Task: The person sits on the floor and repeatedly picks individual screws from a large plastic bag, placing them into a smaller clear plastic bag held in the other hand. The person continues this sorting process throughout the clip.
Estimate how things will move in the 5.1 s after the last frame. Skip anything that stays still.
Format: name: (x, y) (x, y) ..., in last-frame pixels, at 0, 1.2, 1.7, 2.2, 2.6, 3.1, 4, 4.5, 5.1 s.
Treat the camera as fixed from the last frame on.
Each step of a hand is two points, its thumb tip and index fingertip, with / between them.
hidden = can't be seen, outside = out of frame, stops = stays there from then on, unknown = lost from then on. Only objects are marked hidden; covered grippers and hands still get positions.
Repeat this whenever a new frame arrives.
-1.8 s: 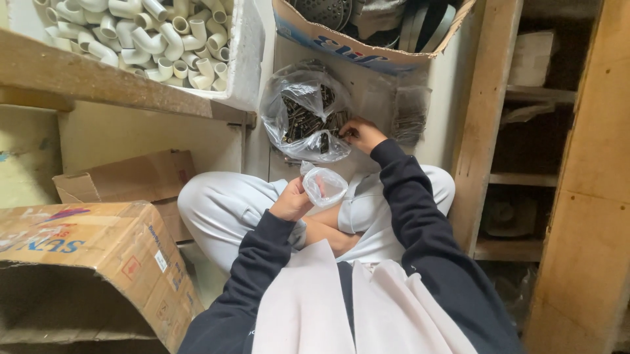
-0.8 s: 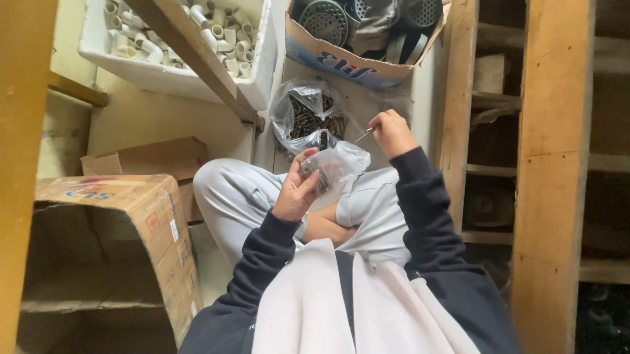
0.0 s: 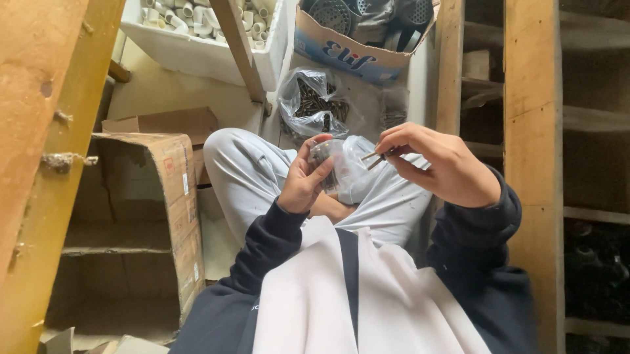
small clear plastic bag: (341, 165) (327, 157) (327, 156) (325, 155) (327, 151) (341, 152) (325, 153) (322, 142) (322, 134)
few metal screws: (382, 155) (350, 152) hidden hidden hidden hidden hidden hidden hidden
left hand: (330, 161)/(327, 136) (328, 158)/(312, 146) (326, 152)/(317, 139) (317, 149)/(323, 141) (315, 149)/(313, 141) (334, 155)/(336, 147) (314, 146)/(315, 139) (315, 133)/(320, 128) (315, 130)/(318, 124)
right hand: (393, 156)/(379, 148) (357, 152)/(345, 146) (349, 155)/(338, 149) (347, 148)/(337, 147) (351, 148)/(352, 146) (354, 150)/(355, 148) (348, 113)/(344, 106) (349, 103)/(345, 98) (348, 106)/(349, 99)

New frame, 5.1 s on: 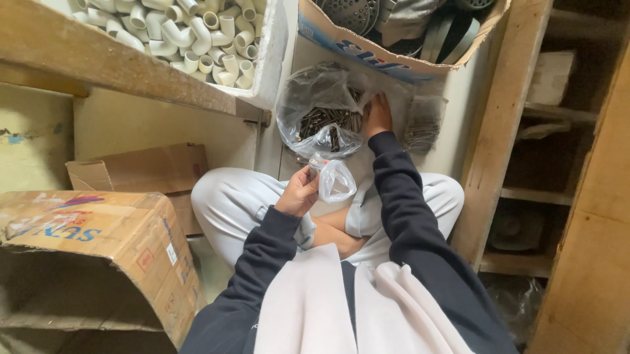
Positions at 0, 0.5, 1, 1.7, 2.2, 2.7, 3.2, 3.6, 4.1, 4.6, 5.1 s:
small clear plastic bag: (333, 178) (333, 179) (334, 176) (333, 173) (336, 185) (333, 203) (347, 256) (349, 292) (348, 289) (345, 286) (344, 260)
few metal screws: hidden hidden hidden hidden (370, 132) (387, 176) (397, 310) (384, 295) (380, 284) (362, 271) (349, 260)
left hand: (324, 176)/(329, 161) (323, 176)/(328, 161) (324, 174)/(329, 164) (323, 174)/(325, 163) (328, 192)/(322, 179) (316, 207)/(316, 197) (328, 254)/(333, 234) (327, 272)/(327, 241) (325, 272)/(333, 247) (328, 258)/(335, 242) (322, 242)/(325, 225)
right hand: (368, 105)/(369, 94) (365, 110)/(367, 107) (359, 123)/(362, 112) (360, 120)/(359, 119) (373, 130)/(371, 126) (401, 171)/(396, 171) (404, 306)/(398, 307) (387, 292)/(377, 298) (384, 280)/(381, 283) (372, 292)/(369, 294) (357, 337)/(353, 310)

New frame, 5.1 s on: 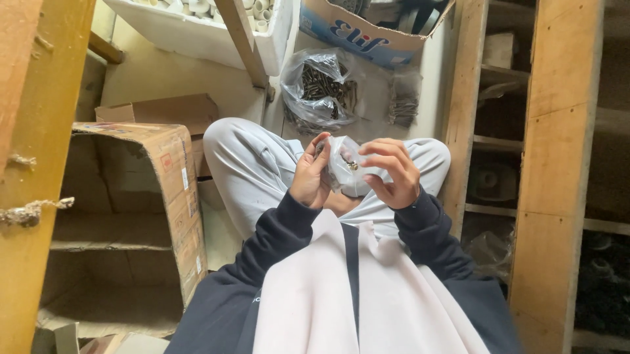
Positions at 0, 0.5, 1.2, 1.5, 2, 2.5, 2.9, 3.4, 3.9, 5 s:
small clear plastic bag: (346, 165) (348, 159) (346, 168) (319, 153) (320, 148) (329, 143) (331, 144) (329, 141) (345, 151) (352, 171)
few metal screws: hidden hidden hidden hidden hidden hidden (350, 117) (364, 127) (396, 114) (411, 155)
left hand: (328, 144)/(329, 135) (329, 144)/(331, 127) (342, 175)/(349, 166) (321, 158)/(328, 151) (322, 155)/(328, 137) (325, 142)/(333, 128) (325, 144)/(331, 134) (317, 145)/(322, 137) (327, 148)/(333, 132) (337, 186)/(345, 153)
right hand: (364, 178)/(359, 161) (364, 163)/(369, 162) (387, 154)/(381, 146) (377, 95)/(375, 90) (335, 137)/(324, 137) (349, 119)/(349, 108) (352, 116)/(351, 111) (365, 126)/(363, 121) (411, 114)/(401, 109) (427, 158)/(416, 154)

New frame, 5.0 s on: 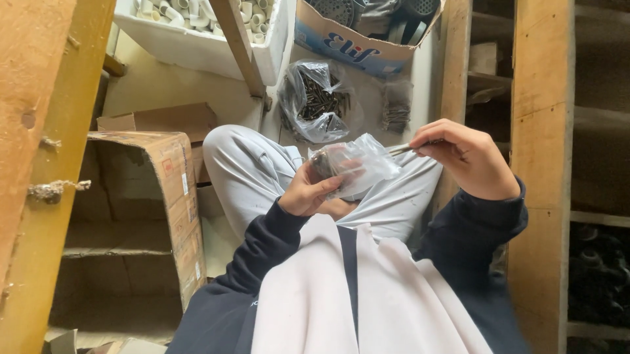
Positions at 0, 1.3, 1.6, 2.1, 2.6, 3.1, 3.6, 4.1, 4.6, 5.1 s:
small clear plastic bag: (352, 166) (349, 176) (349, 177) (346, 176) (347, 174) (348, 176) (347, 171) (345, 172) (318, 161) (314, 171)
few metal screws: (408, 148) (386, 164) (382, 165) (376, 170) hidden hidden hidden hidden hidden hidden
left hand: (339, 181)/(345, 150) (339, 171)/(347, 154) (341, 171)/(349, 154) (340, 173)/(345, 154) (342, 172)/(349, 157) (347, 179)/(360, 171) (344, 172)/(360, 160) (341, 179)/(349, 165) (312, 172)/(314, 152) (311, 171)/(321, 159)
right hand: (423, 149)/(413, 146) (396, 156)/(387, 160) (385, 167)/(374, 157) (378, 176)/(360, 154) (376, 177)/(346, 160) (368, 160)/(337, 147) (367, 150)/(334, 130) (367, 147)/(335, 134) (388, 90)/(376, 74) (344, 109)/(339, 102)

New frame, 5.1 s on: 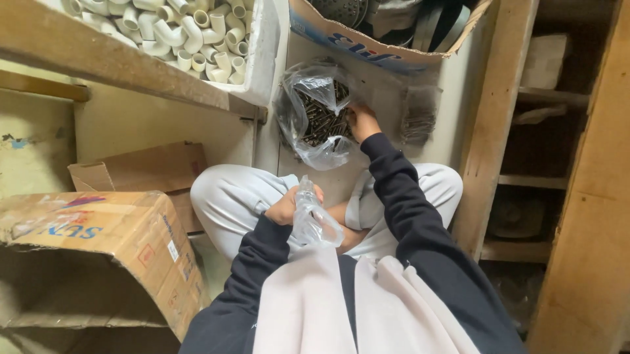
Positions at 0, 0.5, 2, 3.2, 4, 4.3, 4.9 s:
small clear plastic bag: (313, 218) (319, 213) (350, 237) (340, 280) (335, 275) (331, 257) (329, 276)
few metal screws: hidden (355, 104) (420, 246) (375, 294) (366, 276) (351, 296) hidden
left hand: (309, 221)/(321, 200) (318, 216)/(325, 199) (333, 255)/(341, 222) (332, 258)/(330, 235) (333, 260)/(327, 235) (322, 247)/(317, 225) (322, 250)/(317, 221)
right hand: (351, 114)/(346, 104) (353, 103)/(355, 99) (441, 246)/(438, 245) (377, 298)/(365, 289) (368, 277)/(357, 276) (357, 304)/(350, 291) (358, 307)/(357, 313)

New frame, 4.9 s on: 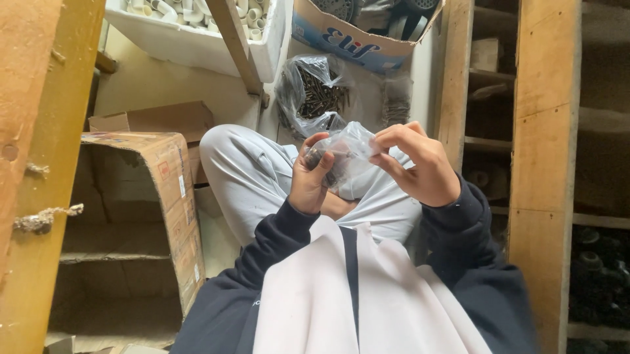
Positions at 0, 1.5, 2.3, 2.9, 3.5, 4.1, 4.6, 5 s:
small clear plastic bag: (342, 158) (346, 156) (316, 160) (330, 156) (333, 158) (334, 156) (323, 135) (340, 146)
few metal screws: hidden hidden hidden hidden hidden (346, 114) (371, 92) (397, 131)
left hand: (332, 152)/(326, 136) (322, 151)/(337, 128) (317, 167)/(318, 137) (329, 153)/(337, 136) (329, 157)/(337, 139) (329, 155)/(339, 136) (314, 139)/(315, 127) (336, 142)/(338, 139)
right hand: (370, 153)/(371, 154) (358, 155)/(359, 157) (371, 96)/(368, 91) (351, 90)/(349, 92) (344, 110)/(353, 96) (345, 117)/(346, 109) (375, 90)/(375, 86) (405, 129)/(406, 122)

